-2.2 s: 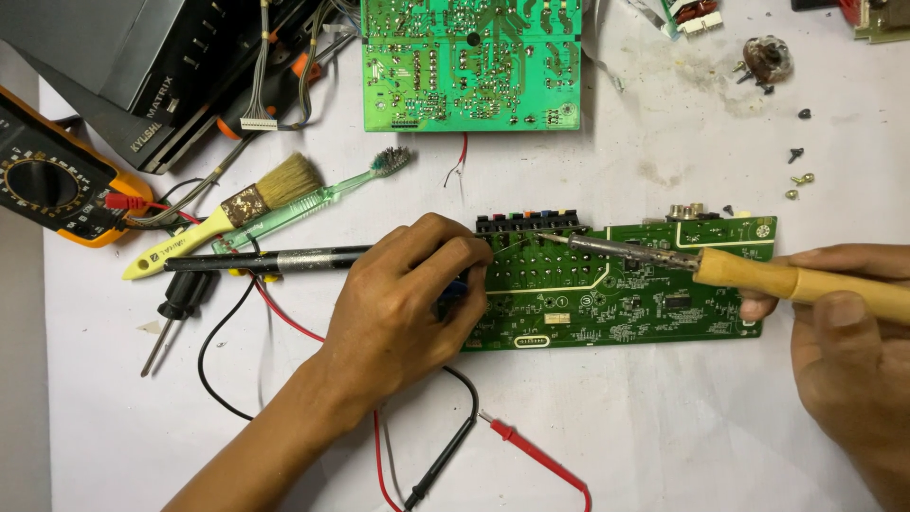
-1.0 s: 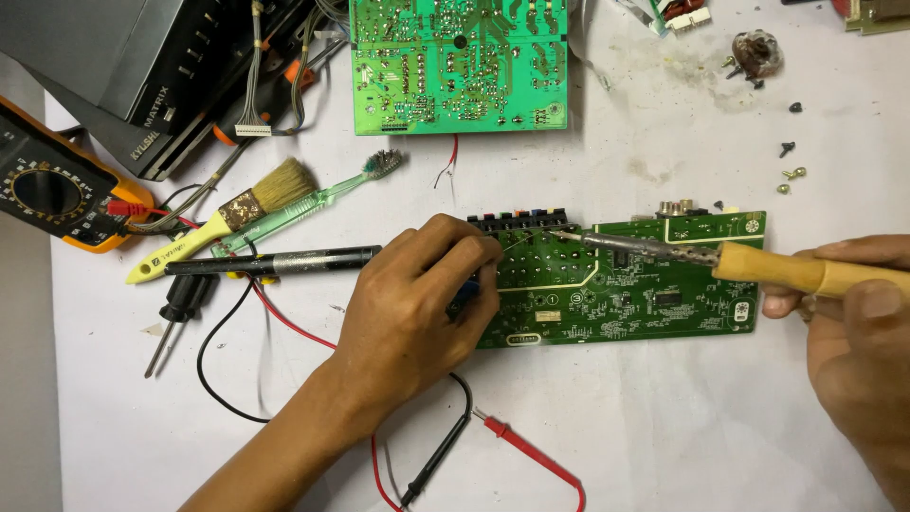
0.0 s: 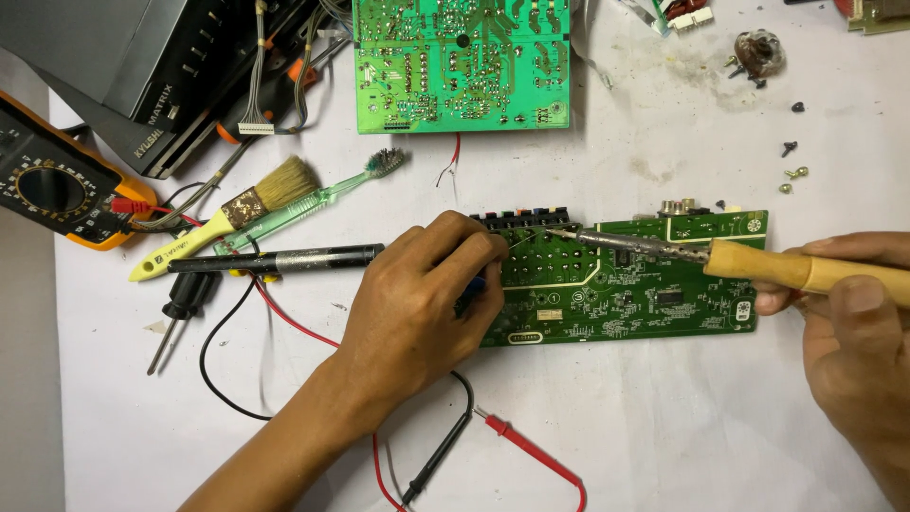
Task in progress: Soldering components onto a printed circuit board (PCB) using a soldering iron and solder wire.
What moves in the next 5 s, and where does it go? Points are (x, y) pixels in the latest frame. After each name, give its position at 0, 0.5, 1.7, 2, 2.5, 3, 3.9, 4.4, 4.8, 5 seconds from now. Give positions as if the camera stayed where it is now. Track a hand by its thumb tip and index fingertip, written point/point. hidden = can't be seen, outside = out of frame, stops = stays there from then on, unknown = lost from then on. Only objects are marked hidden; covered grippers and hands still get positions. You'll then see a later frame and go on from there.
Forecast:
soldering iron with wooden handle: (744, 262) (742, 262) (751, 267) (743, 270) (740, 269) (741, 272) (776, 270) (784, 295) (708, 321) (706, 322)
blue spool of solder wire: (472, 289) (472, 291) (470, 298) (472, 299) (480, 297) (484, 298) (470, 309) (532, 429) (543, 435) (538, 430)
left hand: (482, 259)/(498, 260) (481, 260)/(497, 259) (482, 265)/(498, 267) (486, 266)/(497, 270) (489, 263)/(504, 265) (487, 264)/(502, 269) (492, 269)/(501, 267) (595, 429)/(587, 416) (603, 439)/(595, 426) (607, 442)/(594, 422)
right hand: (863, 267)/(809, 258) (865, 274)/(810, 252) (884, 286)/(823, 255) (862, 284)/(806, 265) (861, 276)/(806, 255) (865, 282)/(810, 259) (900, 288)/(851, 262) (780, 389)/(721, 312) (720, 402)/(655, 344) (718, 405)/(657, 346)

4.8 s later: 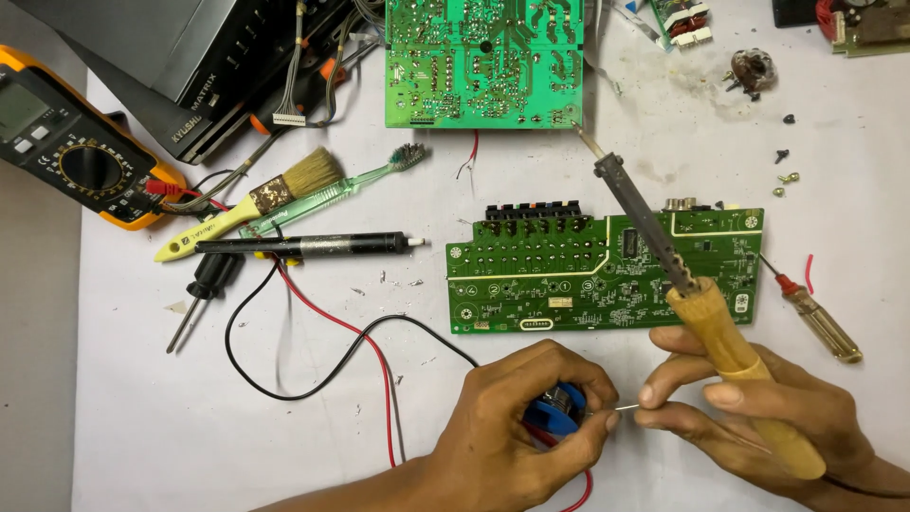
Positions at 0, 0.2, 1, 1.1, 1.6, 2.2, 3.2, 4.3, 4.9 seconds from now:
soldering iron with wooden handle: (707, 316) (705, 317) (766, 296) (763, 299) (877, 248) (835, 245) (759, 265) stops
blue spool of solder wire: (556, 408) (550, 404) (540, 407) (529, 399) (437, 302) (476, 281) (496, 294) stops
left hand: (612, 412)/(605, 399) (616, 415)/(604, 396) (600, 429)/(590, 410) (580, 411)/(578, 402) (475, 280)/(473, 279) (508, 271)/(505, 265) (510, 269)/(515, 268) stops
right hand: (718, 392)/(656, 339) (717, 395)/(658, 341) (762, 382)/(709, 320) (765, 385)/(707, 323) (900, 302)/(854, 301) outside/(882, 275) (881, 281)/(832, 260) (868, 278)/(815, 257) (878, 274)/(826, 257)

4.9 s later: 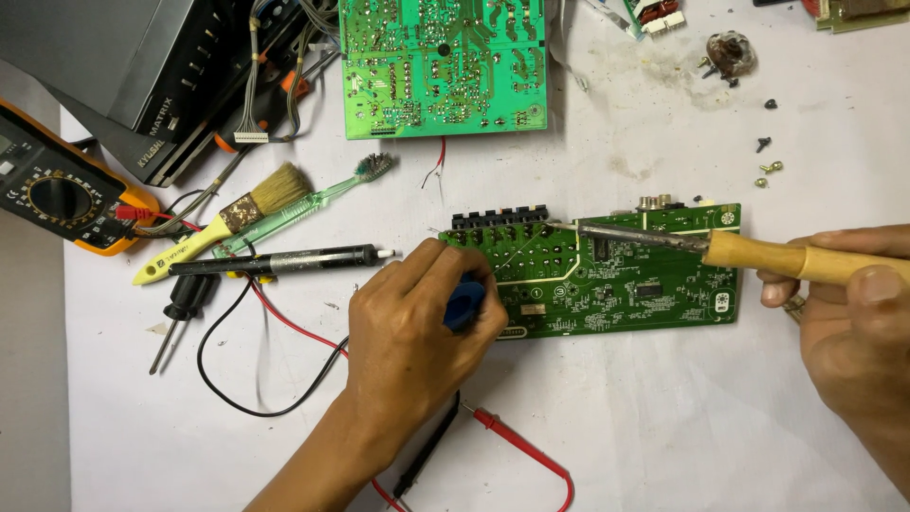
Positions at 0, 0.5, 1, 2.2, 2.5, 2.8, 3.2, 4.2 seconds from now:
soldering iron with wooden handle: (741, 252) (736, 253) (741, 252) (733, 256) (732, 256) (733, 257) (753, 250) (882, 183)
blue spool of solder wire: (462, 303) (463, 300) (463, 303) (466, 304) (468, 301) (471, 300) (462, 300) (262, 285)
left hand: (477, 276)/(480, 277) (478, 274)/(482, 273) (480, 275)/(483, 275) (480, 277)/(485, 278) (482, 274)/(487, 274) (485, 273)/(488, 272) (483, 270)/(486, 269) (307, 246)/(298, 247)
right hand: (866, 265)/(814, 246) (858, 264)/(805, 245) (868, 263)/(811, 245) (856, 265)/(802, 253) (857, 265)/(803, 253) (856, 265)/(798, 254) (889, 264)/(833, 242) outside

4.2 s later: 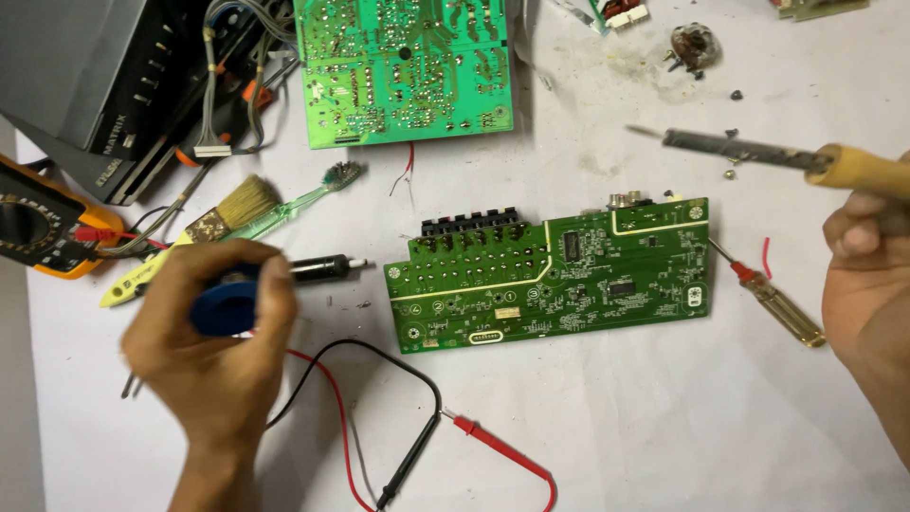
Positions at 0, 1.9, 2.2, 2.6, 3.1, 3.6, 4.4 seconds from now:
soldering iron with wooden handle: (850, 169) hidden outside outside (896, 220) (881, 144) (708, 209)
blue spool of solder wire: (227, 303) (311, 340) (303, 340) (302, 337) (311, 336) (313, 334) (298, 334)
long dark green circuit board with connectors: (552, 277) (552, 277) (552, 277) (552, 277) (552, 277) (552, 277) (478, 282)
left hand: (274, 260)/(264, 261) (360, 312)/(352, 311) (350, 308)/(342, 310) (350, 305)/(344, 310) (356, 307)/(351, 312) (353, 299)/(357, 307) (334, 299)/(331, 305)

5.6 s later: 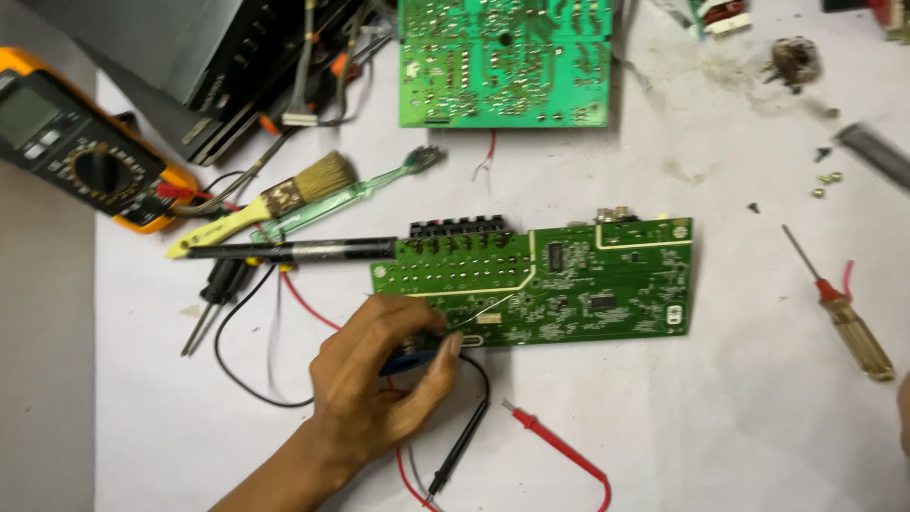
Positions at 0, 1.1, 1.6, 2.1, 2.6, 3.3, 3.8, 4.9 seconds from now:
soldering iron with wooden handle: (879, 154) (892, 288) (834, 288) (812, 283) (807, 277) stops
blue spool of solder wire: (409, 353) (504, 315) (518, 285) (520, 274) (518, 272) (521, 271) (523, 273) (528, 271)
left hand: (455, 334)/(434, 321) (543, 291)/(544, 292) (552, 261)/(554, 253) (548, 269)/(552, 245) (549, 267)/(543, 239) (550, 264)/(547, 241) (551, 265)/(548, 243) (556, 258)/(551, 241)
right hand: (898, 303)/(880, 290) outside outside/(901, 282) outside/(884, 280) outside/(872, 275) outside/(870, 269) outside/(866, 271) outside/(863, 280)

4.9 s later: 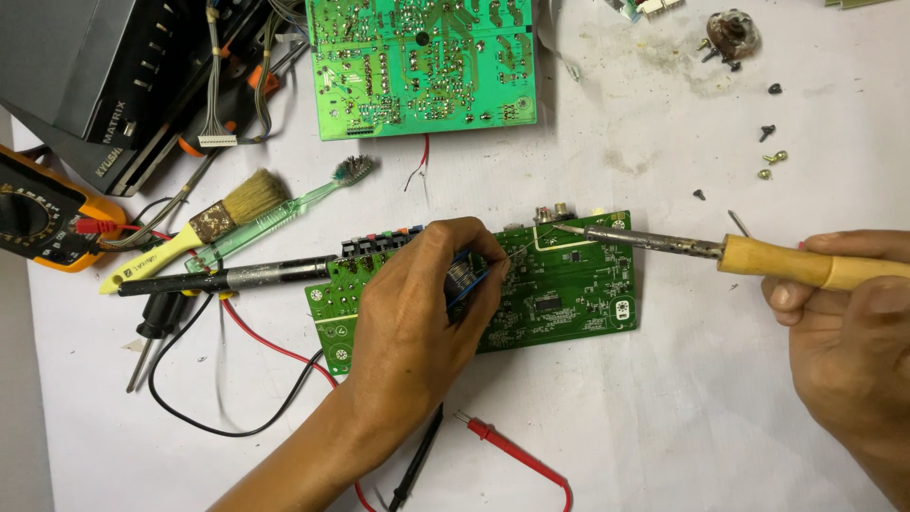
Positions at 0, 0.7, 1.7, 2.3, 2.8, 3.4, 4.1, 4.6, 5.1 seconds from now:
soldering iron with wooden handle: (758, 259) (756, 262) (763, 263) (758, 262) (758, 264) (756, 267) (765, 269) (787, 283) (793, 287)
blue spool of solder wire: (465, 280) (466, 281) (466, 287) (462, 283) (462, 283) (463, 283) (473, 306) (479, 330) (484, 330)
left hand: (495, 263)/(483, 248) (496, 261)/(486, 249) (498, 262)/(491, 249) (493, 263)/(485, 247) (495, 264)/(484, 250) (495, 263)/(484, 251) (494, 275)/(491, 263) (492, 290)/(484, 279) (487, 291)/(489, 281)
right hand: (897, 273)/(820, 256) (834, 274)/(803, 305) (894, 264)/(827, 256) (888, 261)/(824, 255) (898, 272)/(825, 258) (883, 267)/(823, 258) (885, 284)/(826, 269) (850, 290)/(844, 310) (856, 309)/(832, 325)

